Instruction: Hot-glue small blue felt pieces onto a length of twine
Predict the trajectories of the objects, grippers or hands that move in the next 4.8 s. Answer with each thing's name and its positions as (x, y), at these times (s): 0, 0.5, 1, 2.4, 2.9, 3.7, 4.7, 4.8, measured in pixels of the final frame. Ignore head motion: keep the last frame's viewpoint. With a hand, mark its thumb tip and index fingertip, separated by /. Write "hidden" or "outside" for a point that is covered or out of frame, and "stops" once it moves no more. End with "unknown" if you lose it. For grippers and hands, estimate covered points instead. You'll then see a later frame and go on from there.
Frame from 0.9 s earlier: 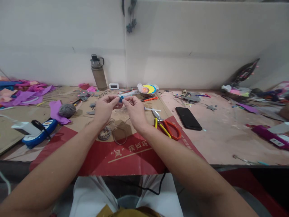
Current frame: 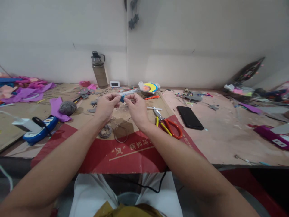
small blue felt star: (122, 99) (122, 99) (122, 99) (125, 102) (125, 105) stops
left hand: (121, 95)/(121, 98) (122, 95)/(121, 97) (122, 96)/(120, 98) (124, 102)/(124, 102) (124, 104)/(124, 104) stops
right hand: (124, 98)/(126, 99) (124, 98)/(125, 100) (125, 99)/(125, 100) (126, 100)/(127, 102) (126, 102)/(127, 105) stops

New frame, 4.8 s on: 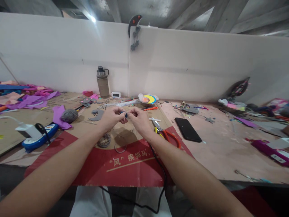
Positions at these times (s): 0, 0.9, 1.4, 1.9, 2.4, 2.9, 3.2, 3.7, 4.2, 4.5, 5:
small blue felt star: (126, 115) (127, 115) (126, 115) (126, 116) (127, 116) (126, 115) (124, 112) (104, 97) (96, 95) (107, 99) (109, 101)
blue hot glue gun: hidden hidden hidden hidden hidden hidden hidden (139, 120) (139, 120) (136, 118) (140, 100)
left hand: (127, 114)/(126, 115) (129, 114)/(127, 114) (128, 115)/(127, 115) (128, 115)/(126, 115) (128, 116)/(127, 116) (126, 114)/(126, 115) (125, 110)/(124, 111) (101, 95)/(100, 95) (93, 92)/(92, 95) (107, 98)/(106, 98) (108, 98)/(107, 99)
right hand: (128, 113)/(129, 116) (129, 113)/(130, 116) (128, 114)/(128, 117) (128, 113)/(127, 116) (129, 114)/(128, 117) (129, 114)/(129, 115) (127, 113)/(128, 118) (106, 142)/(109, 143) (129, 117)/(131, 118) (137, 124)/(140, 123) (138, 111)/(139, 105)

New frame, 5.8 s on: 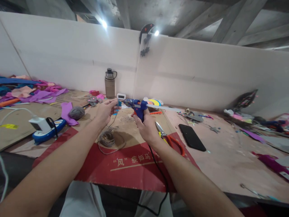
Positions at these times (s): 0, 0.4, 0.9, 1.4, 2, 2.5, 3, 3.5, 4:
blue hot glue gun: (138, 106) (137, 106) (138, 107) (138, 107) (137, 107) (138, 107) (137, 107) (137, 107) (145, 111)
right hand: (134, 115)/(135, 108) (134, 115)/(135, 106) (134, 115)/(136, 105) (134, 116)/(136, 106) (134, 116)/(135, 105) (135, 116)/(136, 106) (135, 116)/(135, 108) (134, 116)/(134, 108) (143, 113)/(142, 117)

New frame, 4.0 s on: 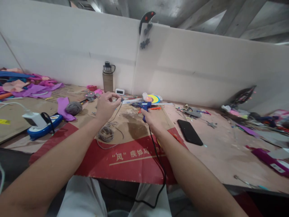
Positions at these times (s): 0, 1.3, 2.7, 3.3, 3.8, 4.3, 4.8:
small blue felt star: (122, 99) (130, 106) (130, 106) (130, 106) (130, 107) (131, 108) (130, 110)
left hand: (119, 99)/(120, 99) (129, 104)/(129, 104) (129, 103)/(130, 103) (130, 103)/(129, 104) (130, 103)/(130, 105) (131, 104)/(130, 106) (132, 107)/(130, 108)
right hand: (141, 108)/(140, 112) (132, 104)/(131, 107) (131, 105)/(131, 109) (132, 105)/(131, 109) (131, 105)/(134, 110) stops

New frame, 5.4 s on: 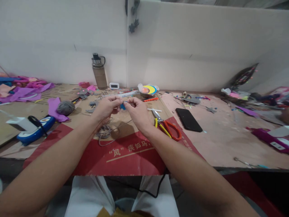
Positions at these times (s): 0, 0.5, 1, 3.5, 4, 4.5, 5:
small blue felt star: (123, 106) (123, 106) (125, 106) (111, 93) stops
left hand: (124, 101)/(122, 103) (125, 102)/(122, 104) (127, 101)/(124, 104) (109, 90)/(109, 92) stops
right hand: (124, 102)/(126, 105) (125, 102)/(126, 104) (127, 102)/(128, 104) (127, 103)/(128, 98) (126, 103)/(125, 96) stops

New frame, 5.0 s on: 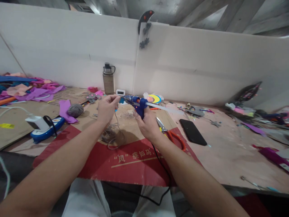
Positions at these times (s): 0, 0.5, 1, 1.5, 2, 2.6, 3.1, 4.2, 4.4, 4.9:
blue hot glue gun: (139, 102) (139, 102) (139, 102) (138, 103) (138, 102) (140, 102) (140, 102) (140, 102) (140, 102) (146, 102)
right hand: (135, 111)/(134, 103) (136, 110)/(135, 104) (135, 111)/(135, 103) (134, 112)/(135, 104) (134, 112)/(135, 104) (136, 111)/(135, 105) (136, 111)/(135, 105) (136, 111)/(135, 103) (136, 111)/(135, 102) (141, 107)/(139, 108)

